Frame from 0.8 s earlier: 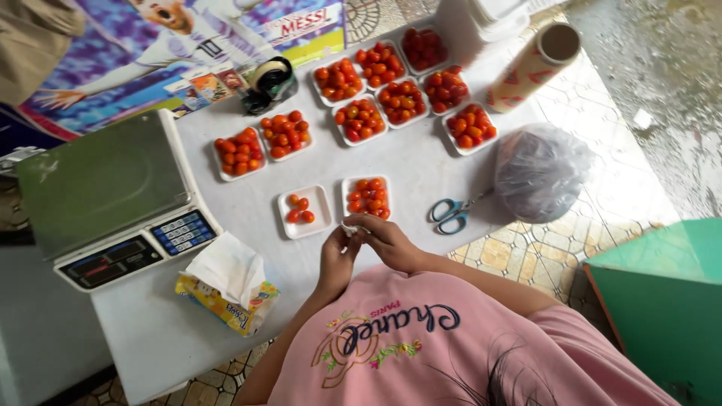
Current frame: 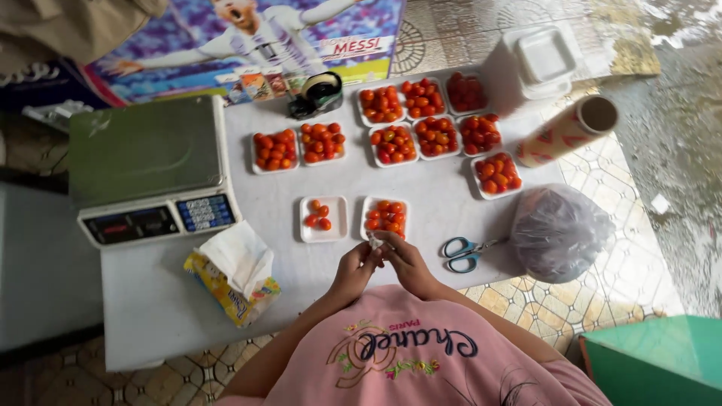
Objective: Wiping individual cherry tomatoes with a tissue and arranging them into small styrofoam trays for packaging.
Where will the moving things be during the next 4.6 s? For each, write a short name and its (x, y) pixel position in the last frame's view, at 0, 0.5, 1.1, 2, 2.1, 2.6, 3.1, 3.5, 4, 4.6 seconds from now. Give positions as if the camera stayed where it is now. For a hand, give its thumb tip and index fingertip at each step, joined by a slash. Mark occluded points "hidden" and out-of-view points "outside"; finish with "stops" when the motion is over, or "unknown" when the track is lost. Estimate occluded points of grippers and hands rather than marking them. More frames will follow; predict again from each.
crumpled white tissue: (376, 241) (381, 239) (397, 251) (435, 241) (429, 242) (377, 240) (385, 242) (381, 239) (372, 245) (379, 237)
red cherry tomato: hidden (375, 249) (367, 233) (330, 217) stops
left hand: (381, 247)/(383, 258) (394, 256)/(379, 250) (374, 240)/(365, 230) (377, 219)/(371, 219) (375, 219)/(371, 217) (386, 237)/(391, 235) (385, 244)/(384, 235) (383, 249)/(377, 238) stops
right hand: (385, 247)/(370, 237) (385, 240)/(376, 234) (397, 242)/(388, 239) (437, 237)/(433, 234) (432, 238)/(429, 234) (388, 243)/(377, 229) (394, 244)/(379, 231) (390, 242)/(375, 225) (383, 250)/(370, 231) (389, 244)/(378, 227)

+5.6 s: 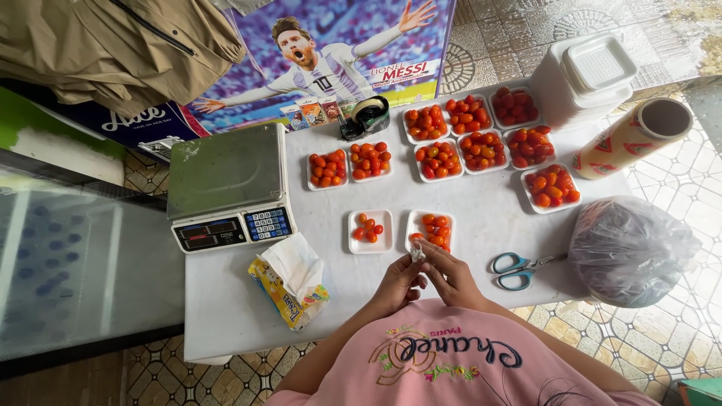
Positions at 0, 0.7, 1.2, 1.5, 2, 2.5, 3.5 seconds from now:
right hand: (424, 263)/(414, 243) (423, 265)/(412, 246) (429, 262)/(417, 246) (425, 266)/(412, 249) (423, 264)/(412, 247) (424, 262)/(412, 245) (436, 255)/(428, 254)

